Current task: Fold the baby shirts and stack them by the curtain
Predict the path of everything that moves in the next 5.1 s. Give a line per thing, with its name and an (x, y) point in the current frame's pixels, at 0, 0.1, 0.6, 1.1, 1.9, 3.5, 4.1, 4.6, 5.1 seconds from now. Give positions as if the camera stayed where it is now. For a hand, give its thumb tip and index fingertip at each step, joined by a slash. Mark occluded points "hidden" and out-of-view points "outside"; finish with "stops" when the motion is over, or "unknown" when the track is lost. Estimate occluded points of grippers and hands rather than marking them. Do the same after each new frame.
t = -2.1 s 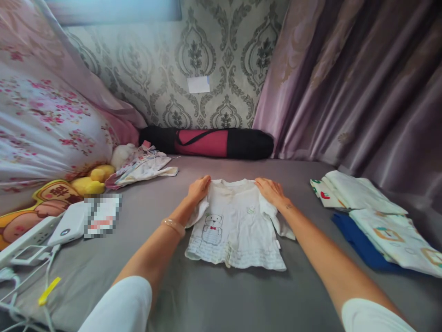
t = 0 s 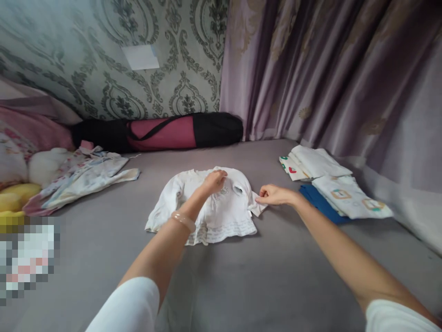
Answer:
left hand: (222, 179)/(227, 176) (227, 180)/(233, 176) (235, 180)/(232, 172) (235, 179)/(232, 171) (235, 176)/(236, 171) (147, 216)/(143, 223) (149, 218)/(142, 222) (118, 187)/(121, 187) (113, 185)/(117, 183)
right hand: (257, 200)/(262, 200) (258, 201)/(261, 200) (274, 165)/(273, 166) (275, 167)/(273, 166) (255, 170)/(250, 168) (246, 172)/(247, 167) (180, 178)/(174, 176) (175, 180)/(175, 175) (171, 184)/(178, 173)

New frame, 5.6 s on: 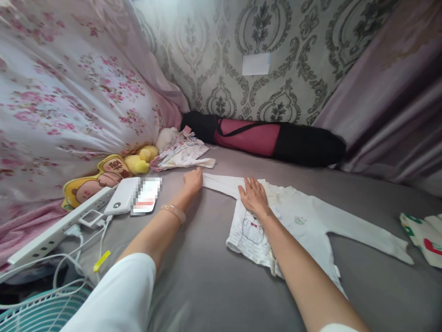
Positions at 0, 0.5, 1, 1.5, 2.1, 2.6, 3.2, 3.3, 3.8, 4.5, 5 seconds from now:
white baby shirt with bear print: (282, 228) (281, 229) (279, 226) (273, 228) (275, 227) stops
left hand: (198, 173)/(198, 173) (251, 192)/(246, 182) (218, 182)/(218, 176) (221, 179)/(223, 175) (262, 182)/(261, 180) (265, 197)/(262, 186) (260, 199)/(257, 189) (252, 201)/(248, 196) (243, 239)/(230, 240) (230, 241)/(234, 228) (225, 242)/(233, 237)
right hand: (241, 187)/(246, 179) (244, 191)/(246, 179) (245, 188)/(247, 179) (270, 178)/(265, 171) (297, 190)/(294, 189) (281, 204)/(282, 193) (316, 215)/(312, 205) (334, 226)/(325, 225) (331, 283)/(344, 302) (342, 285)/(331, 270) (342, 292)/(331, 277)

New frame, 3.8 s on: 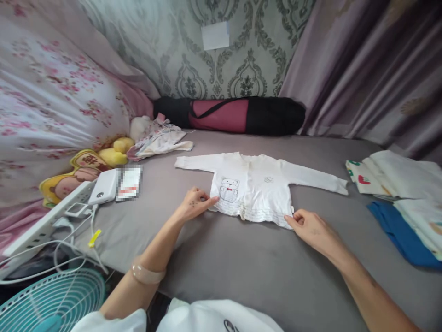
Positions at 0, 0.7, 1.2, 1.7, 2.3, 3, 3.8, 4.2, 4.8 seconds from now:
left hand: (217, 199)/(209, 203) (208, 203)/(211, 193) (204, 205)/(212, 201) (210, 199)/(208, 203) (241, 214)/(242, 213) (247, 221)/(247, 223) (212, 199)/(204, 206) (208, 198)/(203, 207) (206, 201)/(198, 209)
right hand: (286, 216)/(296, 227) (292, 214)/(288, 209) (293, 220)/(289, 214) (287, 209)/(283, 214) (253, 207)/(254, 213) (252, 208)/(249, 212) (217, 184)/(214, 175) stops

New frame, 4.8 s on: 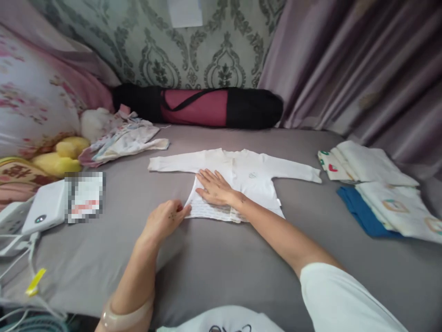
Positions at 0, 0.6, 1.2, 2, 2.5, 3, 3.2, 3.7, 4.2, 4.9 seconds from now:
left hand: (190, 207)/(182, 218) (254, 182)/(259, 181) (275, 189)/(274, 177) (248, 191)/(247, 175) (242, 212)/(245, 192) (238, 242)/(245, 216) (227, 190)/(229, 178) (225, 162)/(221, 154) (230, 167)/(225, 156) (226, 190)/(224, 178)
right hand: (197, 188)/(197, 175) (282, 204)/(286, 215) (284, 218)/(288, 229) (250, 179)/(246, 168) (251, 218)/(244, 198) (269, 260)/(250, 243) (255, 195)/(243, 190) (243, 162)/(248, 153) (236, 167)/(237, 157) (237, 191)/(234, 177)

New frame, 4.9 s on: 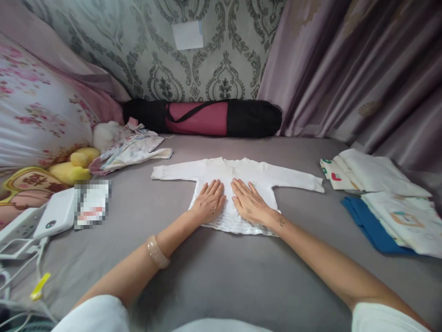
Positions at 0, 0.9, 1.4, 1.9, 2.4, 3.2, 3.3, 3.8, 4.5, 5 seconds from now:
left hand: (224, 199)/(222, 186) (203, 187)/(201, 176) (191, 173)/(185, 165) (178, 173)/(172, 170) (167, 174)/(160, 170) (237, 174)/(239, 164) (250, 175)/(252, 166) (271, 184)/(265, 167) (272, 185)/(267, 167) (231, 161)/(230, 164)
right hand: (234, 200)/(231, 186) (260, 190)/(260, 176) (269, 174)/(272, 166) (286, 177)/(291, 171) (307, 181)/(314, 176) (312, 181)/(314, 177) (313, 176)/(317, 172) (319, 158)/(316, 155) (284, 143)/(279, 140) (262, 148)/(259, 147)

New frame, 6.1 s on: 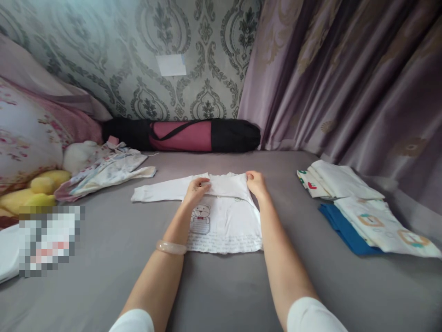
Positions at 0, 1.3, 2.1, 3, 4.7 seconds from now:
left hand: (211, 185)/(210, 181) (204, 189)/(209, 182) (212, 190)/(212, 182) (146, 185)/(141, 185) (137, 184)/(134, 182)
right hand: (249, 176)/(244, 173) (238, 183)/(244, 176) unknown

